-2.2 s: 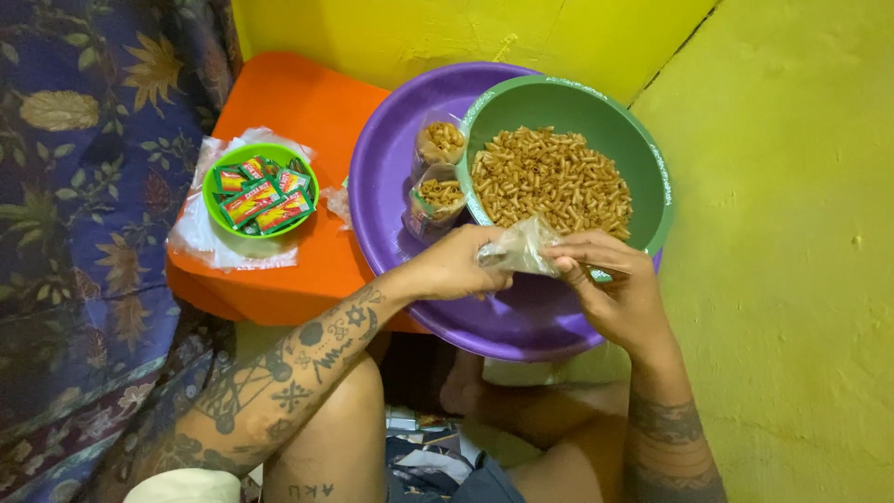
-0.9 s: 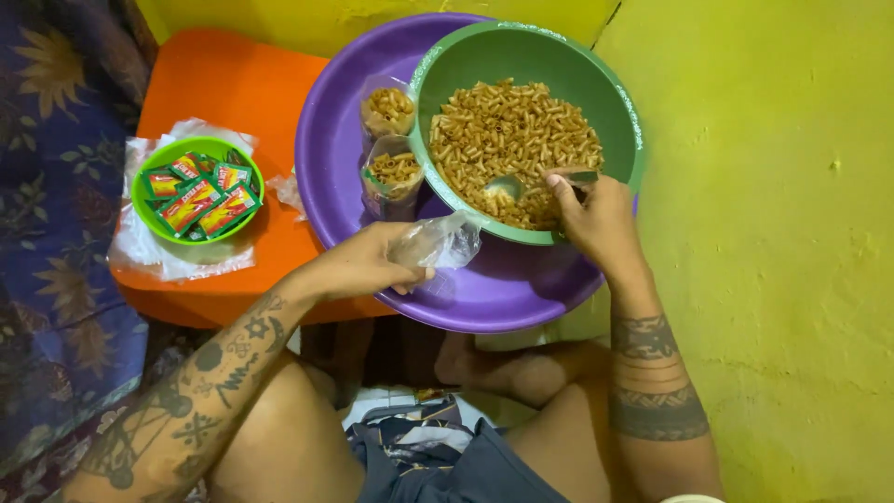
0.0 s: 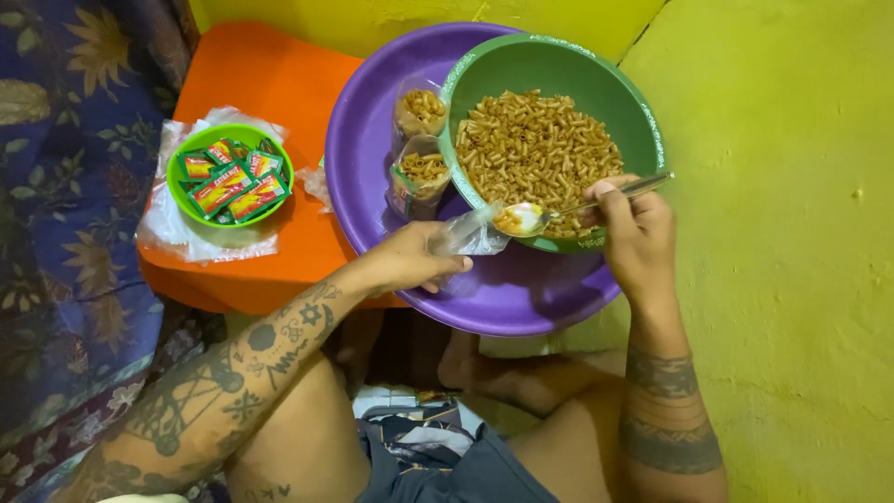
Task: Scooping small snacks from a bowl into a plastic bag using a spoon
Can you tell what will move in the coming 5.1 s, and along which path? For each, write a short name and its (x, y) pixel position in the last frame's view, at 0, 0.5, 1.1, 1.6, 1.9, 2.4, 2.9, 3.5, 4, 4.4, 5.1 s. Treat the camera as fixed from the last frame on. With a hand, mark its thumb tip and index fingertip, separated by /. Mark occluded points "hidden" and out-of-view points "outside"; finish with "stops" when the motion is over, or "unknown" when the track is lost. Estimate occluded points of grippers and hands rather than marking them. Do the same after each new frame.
clear plastic bag: (467, 235) (479, 242) (472, 247) (484, 255) (488, 251) (483, 236) (480, 237) (477, 241) (473, 244) (474, 242) (477, 249)
metal spoon: (580, 204) (551, 218) (516, 244) (534, 250) (536, 240) (539, 224) (529, 228) (531, 229) (519, 242) (524, 233) (515, 248)
left hand: (469, 266)/(458, 242) (477, 275)/(471, 249) (482, 276)/(483, 254) (477, 301)/(487, 273) (465, 293)/(479, 270) (468, 278)/(472, 260) (471, 266)/(471, 255) (475, 273)/(471, 255) (476, 277)/(471, 259) (479, 275)/(472, 250) (479, 286)/(487, 245)
right hand: (604, 187)/(588, 197) (560, 202)/(543, 214) (510, 247)/(487, 245) (523, 252)/(507, 249) (532, 247)/(520, 238) (538, 224)/(538, 209) (523, 229)/(519, 218) (531, 229)/(528, 221) (514, 247)/(508, 243) (519, 239)/(510, 237) (504, 253)/(492, 245)

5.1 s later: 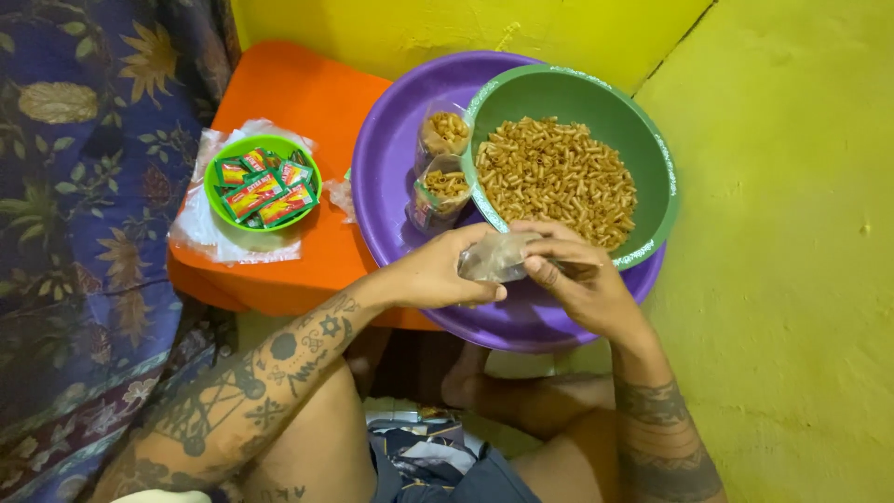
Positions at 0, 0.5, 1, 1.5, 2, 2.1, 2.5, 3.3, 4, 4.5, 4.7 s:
clear plastic bag: (496, 258) (495, 263) (498, 262) (495, 256) (498, 263) (496, 263) (505, 259) (502, 251) (497, 244) stops
metal spoon: (534, 258) (540, 262) (542, 260) (539, 257) (540, 256) (534, 261) (556, 250) (555, 237) (593, 209) (565, 220) (571, 219)
left hand: (495, 293)/(504, 255) (495, 305)/(509, 267) (493, 299)/(497, 275) (493, 293)/(493, 276) (501, 306)/(502, 275) (496, 306)/(500, 275) (484, 298)/(498, 278) (487, 291)/(490, 274) stops
right hand: (522, 262)/(511, 255) (526, 267)/(526, 265) (521, 266)/(521, 259) (523, 264)/(516, 254) (527, 260)/(524, 258) (520, 259)/(517, 263) (543, 246)/(534, 250) (545, 245)/(535, 239) (610, 204)/(590, 200) (569, 216)/(552, 226) (589, 207)/(569, 219)

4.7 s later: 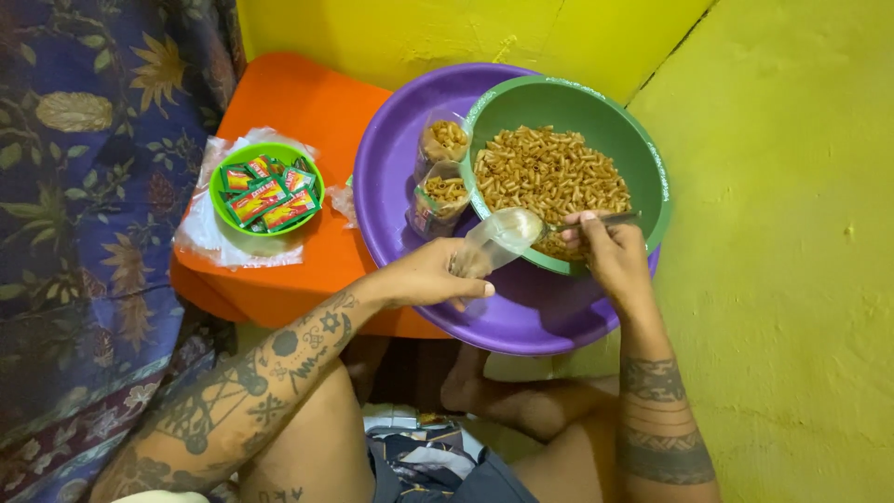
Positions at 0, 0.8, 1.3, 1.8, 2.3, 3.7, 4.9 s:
clear plastic bag: (492, 245) (482, 254) (485, 267) (484, 272) (480, 281) (497, 274) (482, 275)
metal spoon: (567, 224) (620, 212) (578, 232) (553, 245) (541, 252) (531, 246) (507, 265)
left hand: (487, 292)/(482, 278) (480, 290)/(480, 283) (489, 305)/(490, 282) (494, 305)/(496, 279) (493, 294)/(499, 276) (486, 269)/(484, 267) (472, 264)/(476, 256)
right hand: (585, 212)/(565, 224) (644, 197)/(620, 205) (590, 215)/(569, 232) (563, 229)/(542, 244) (521, 255)/(499, 259) (529, 245)/(527, 258) (499, 265)/(496, 271)

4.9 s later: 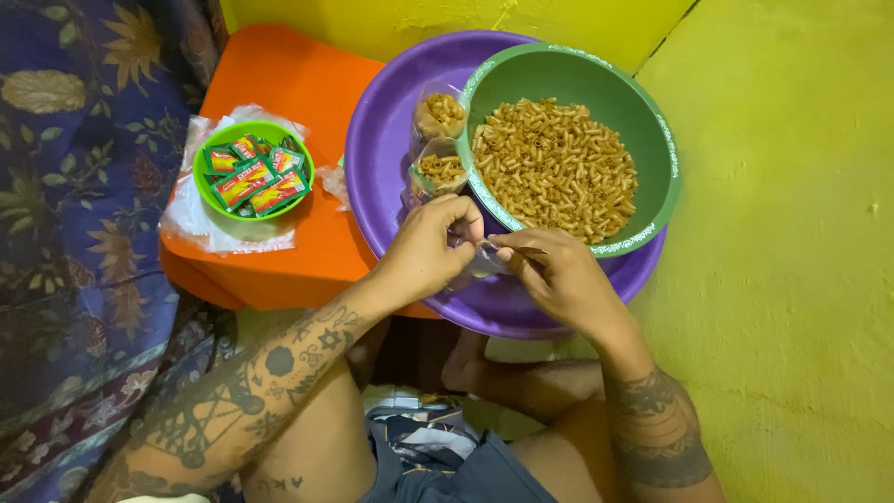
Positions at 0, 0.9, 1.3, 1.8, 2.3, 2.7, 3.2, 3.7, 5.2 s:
clear plastic bag: (483, 261) (507, 293) (507, 305) (514, 261) (489, 192) (451, 154) (505, 224) (499, 240) (489, 248)
metal spoon: (510, 250) (589, 254) (592, 266) (583, 249) (628, 187) (633, 194) (611, 196) (639, 195) (531, 254)
left hand: (472, 249)/(477, 241) (426, 374)/(506, 311) (374, 326)/(482, 283) (526, 340)/(541, 267) (487, 247)/(489, 206) (472, 224)/(465, 174) (488, 274)/(494, 240) (482, 282)/(485, 252) (486, 277)/(497, 250)
right hand: (502, 251)/(498, 256) (558, 257)/(552, 259) (557, 271)/(552, 280) (552, 246)/(544, 243) (620, 184)/(619, 168) (637, 187)/(629, 189) (603, 194)/(594, 207) (643, 187)/(639, 174) (505, 252)/(497, 247)

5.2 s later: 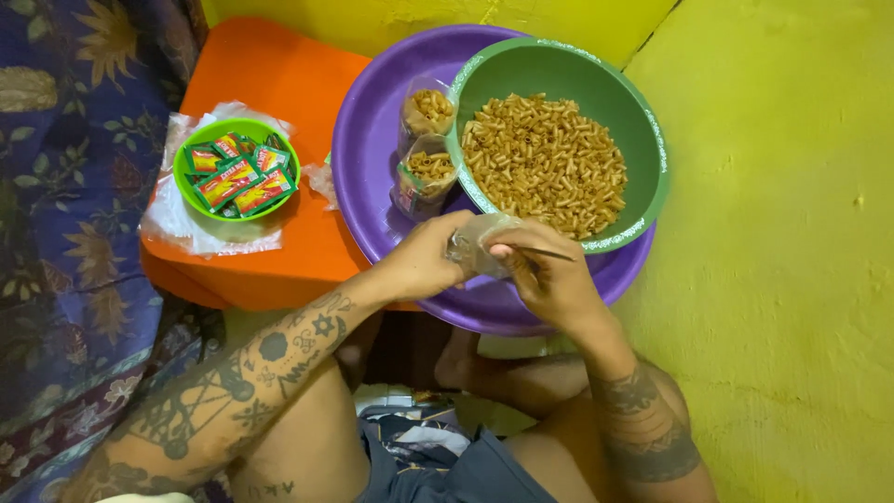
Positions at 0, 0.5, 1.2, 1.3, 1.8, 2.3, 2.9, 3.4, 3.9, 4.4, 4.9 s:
clear plastic bag: (481, 245) (481, 243) (475, 240) (478, 246) (485, 238) (479, 239) (485, 243) (483, 240) (498, 253) (486, 247) (480, 245)
metal spoon: (522, 249) (522, 250) (508, 253) (526, 247) (531, 242) (519, 236) (525, 245) (521, 232) (567, 234) (537, 250) (529, 255)
left hand: (478, 273)/(489, 246) (482, 274)/(486, 244) (476, 274)/(476, 236) (478, 277)/(483, 236) (479, 269)/(483, 227) (473, 272)/(483, 242) (481, 280)/(490, 252) (478, 274)/(488, 247) (498, 306)/(510, 259) (494, 275)/(494, 240) (488, 204)/(499, 226)
right hand: (497, 247)/(489, 243) (493, 248)/(487, 246) (487, 248)/(479, 243) (500, 240)/(486, 238) (514, 232)/(509, 229) (498, 240)/(496, 248) (503, 243)/(496, 243) (498, 233)/(496, 241) (530, 233)/(518, 239) (503, 247)/(495, 250) (498, 248)/(488, 247)

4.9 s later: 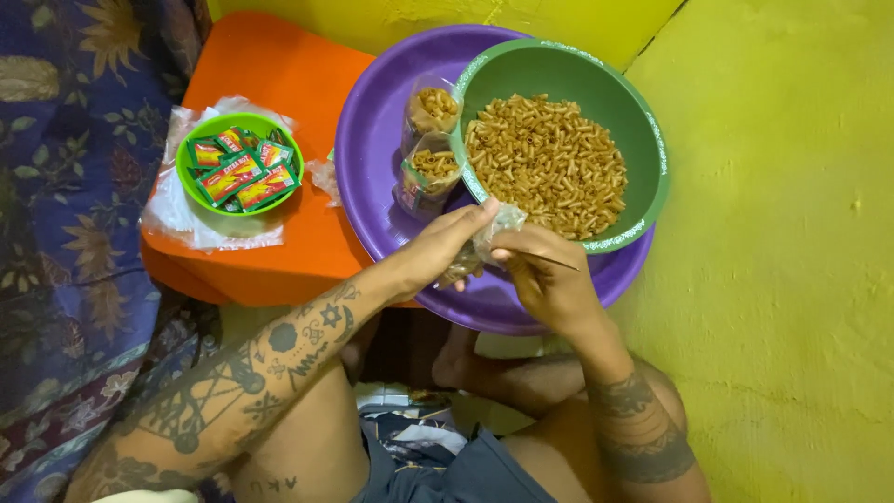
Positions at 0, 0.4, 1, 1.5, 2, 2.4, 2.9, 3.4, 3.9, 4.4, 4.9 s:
clear plastic bag: (481, 245) (503, 242) (502, 247) (494, 238) (505, 249) (522, 246) (494, 228) (508, 250) (518, 210) (333, 76) (357, 97)
metal spoon: (529, 254) (579, 239) (579, 243) (572, 239) (571, 216) (616, 216) (577, 244) (579, 220) (639, 182) (608, 159) (617, 162)
left hand: (490, 204)/(499, 226) (504, 298)/(508, 247) (495, 291)/(492, 262) (490, 282)/(489, 257) (492, 294)/(490, 266) (492, 288)/(489, 265) (485, 275)/(483, 254) (486, 303)/(492, 276) (508, 281)/(511, 260) (391, 134)/(362, 119) (384, 147)/(370, 137)
right hand: (498, 247)/(489, 246) (543, 229)/(529, 228) (549, 232)/(533, 233) (541, 229)/(529, 220) (517, 234)/(552, 215) (568, 205)/(590, 213) (526, 241)/(549, 249) (526, 257)/(560, 223) (635, 167)/(606, 167) (617, 148)/(607, 161) (624, 157)/(615, 157)

